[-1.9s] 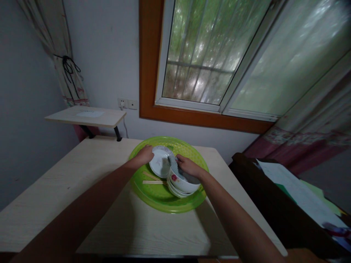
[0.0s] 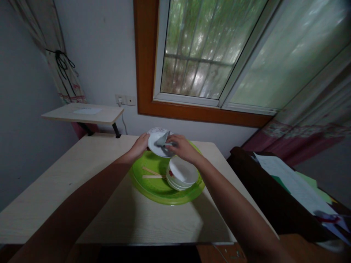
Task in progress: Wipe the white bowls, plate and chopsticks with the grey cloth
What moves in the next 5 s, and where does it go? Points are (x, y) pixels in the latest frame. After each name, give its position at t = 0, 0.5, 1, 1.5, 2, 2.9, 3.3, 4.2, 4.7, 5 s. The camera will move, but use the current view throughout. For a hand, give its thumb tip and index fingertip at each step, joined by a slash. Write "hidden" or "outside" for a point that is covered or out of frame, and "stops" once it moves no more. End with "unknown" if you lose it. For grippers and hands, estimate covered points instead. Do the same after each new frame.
grey cloth: (163, 141) (164, 142) (162, 140) (170, 136) (159, 140) (161, 138) (158, 150) (158, 150) (158, 145) (159, 143)
left hand: (152, 134)/(155, 138) (154, 126)/(155, 129) (154, 127)/(154, 129) (155, 129)/(157, 132) stops
right hand: (167, 146)/(167, 145) (168, 137)/(168, 140) (162, 147)/(159, 147) (168, 139)/(170, 140) (157, 153)/(153, 147) (163, 142)/(162, 139) (161, 148)/(157, 143) (160, 148)/(157, 145) (159, 151)/(156, 141) (161, 147)/(160, 140)

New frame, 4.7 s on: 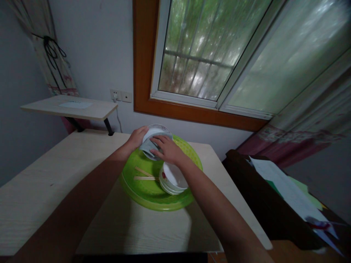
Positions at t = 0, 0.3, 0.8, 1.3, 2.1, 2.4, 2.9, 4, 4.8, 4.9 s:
grey cloth: (151, 145) (153, 143) (157, 140) (162, 136) (152, 140) (155, 133) (155, 133) (151, 141) (157, 137) (157, 136)
right hand: (152, 151)/(150, 140) (155, 148)/(154, 139) (152, 152)/(149, 147) (159, 140)/(162, 137) (151, 150)/(148, 141) (156, 143)/(157, 133) (158, 144)/(157, 132) (151, 150)/(146, 143) (159, 141)/(160, 132) (160, 140)/(160, 131)

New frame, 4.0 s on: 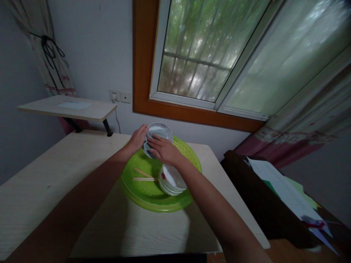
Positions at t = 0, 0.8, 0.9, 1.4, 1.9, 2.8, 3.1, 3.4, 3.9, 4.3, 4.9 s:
grey cloth: (151, 142) (156, 137) (156, 137) (161, 134) (157, 146) (151, 141) (152, 137) (153, 137) (163, 141) (154, 149) (153, 139)
right hand: (150, 151)/(146, 144) (159, 142)/(159, 133) (159, 141)/(159, 132) (163, 140)/(164, 129) (161, 146)/(160, 144) (153, 149)/(149, 140) (154, 148)/(151, 137) (154, 148)/(151, 137) (166, 141)/(163, 137) (157, 151)/(155, 149) (158, 141)/(152, 135)

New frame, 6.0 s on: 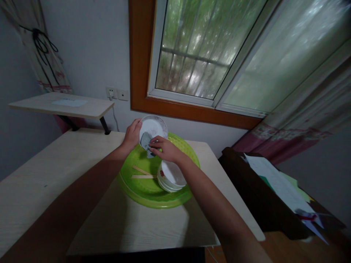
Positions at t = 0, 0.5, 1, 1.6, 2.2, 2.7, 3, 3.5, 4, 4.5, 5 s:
white plate: (153, 134) (157, 139) (156, 139) (153, 132) (158, 139) (155, 137) (154, 134) (157, 138) stops
grey cloth: (147, 143) (147, 143) (157, 131) (149, 146) (150, 143) (161, 135) (155, 146) (148, 146) (157, 133) (158, 147) (147, 147)
left hand: (141, 122)/(145, 121) (148, 127)/(152, 126) (148, 126)/(152, 125) (141, 122)/(144, 120) (149, 127)/(153, 126) (146, 125)/(149, 123) (143, 123)/(146, 122) (147, 126)/(150, 124) (149, 127)/(153, 125) (145, 125)/(149, 124) (147, 125)/(150, 125)
right hand: (151, 150)/(148, 148) (149, 148)/(145, 141) (161, 137)/(159, 129) (154, 148)/(152, 149) (153, 146)/(146, 139) (164, 138)/(163, 136) (159, 145)/(159, 147) (150, 148)/(143, 143) (159, 136)/(158, 130) (158, 142)/(161, 145) (149, 149)/(143, 145)

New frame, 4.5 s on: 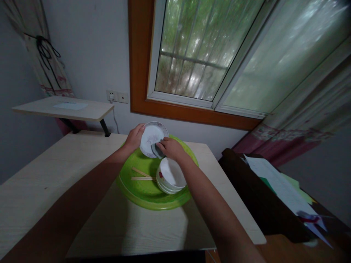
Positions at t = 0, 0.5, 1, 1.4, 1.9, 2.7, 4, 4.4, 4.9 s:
grey cloth: (157, 149) (146, 149) (158, 137) (150, 152) (148, 149) (150, 153) (148, 149) (150, 148) (159, 134)
left hand: (144, 127)/(148, 126) (146, 127)/(149, 127) (147, 128)/(151, 128) (144, 126)/(147, 124) (149, 131)/(154, 130) (145, 126)/(149, 125) (141, 125)/(145, 124) (148, 130)/(152, 130) (146, 128)/(149, 127)
right hand: (157, 144)/(160, 147) (148, 151)/(142, 147) (161, 138)/(159, 133) (153, 148)/(156, 151) (152, 146)/(145, 141) (153, 149)/(157, 153) (153, 150)/(149, 151) (151, 148)/(145, 142) (161, 139)/(161, 134)

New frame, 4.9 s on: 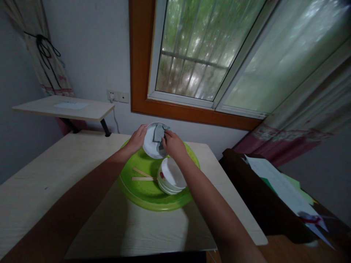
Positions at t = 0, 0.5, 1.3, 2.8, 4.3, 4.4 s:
grey cloth: (160, 134) (150, 153) (150, 146) (154, 142) (151, 154) (151, 154)
right hand: (162, 139)/(162, 134) (153, 153)/(150, 151) (151, 149)/(148, 142) (157, 146)/(153, 132) (148, 149)/(145, 146) (148, 150)/(146, 145)

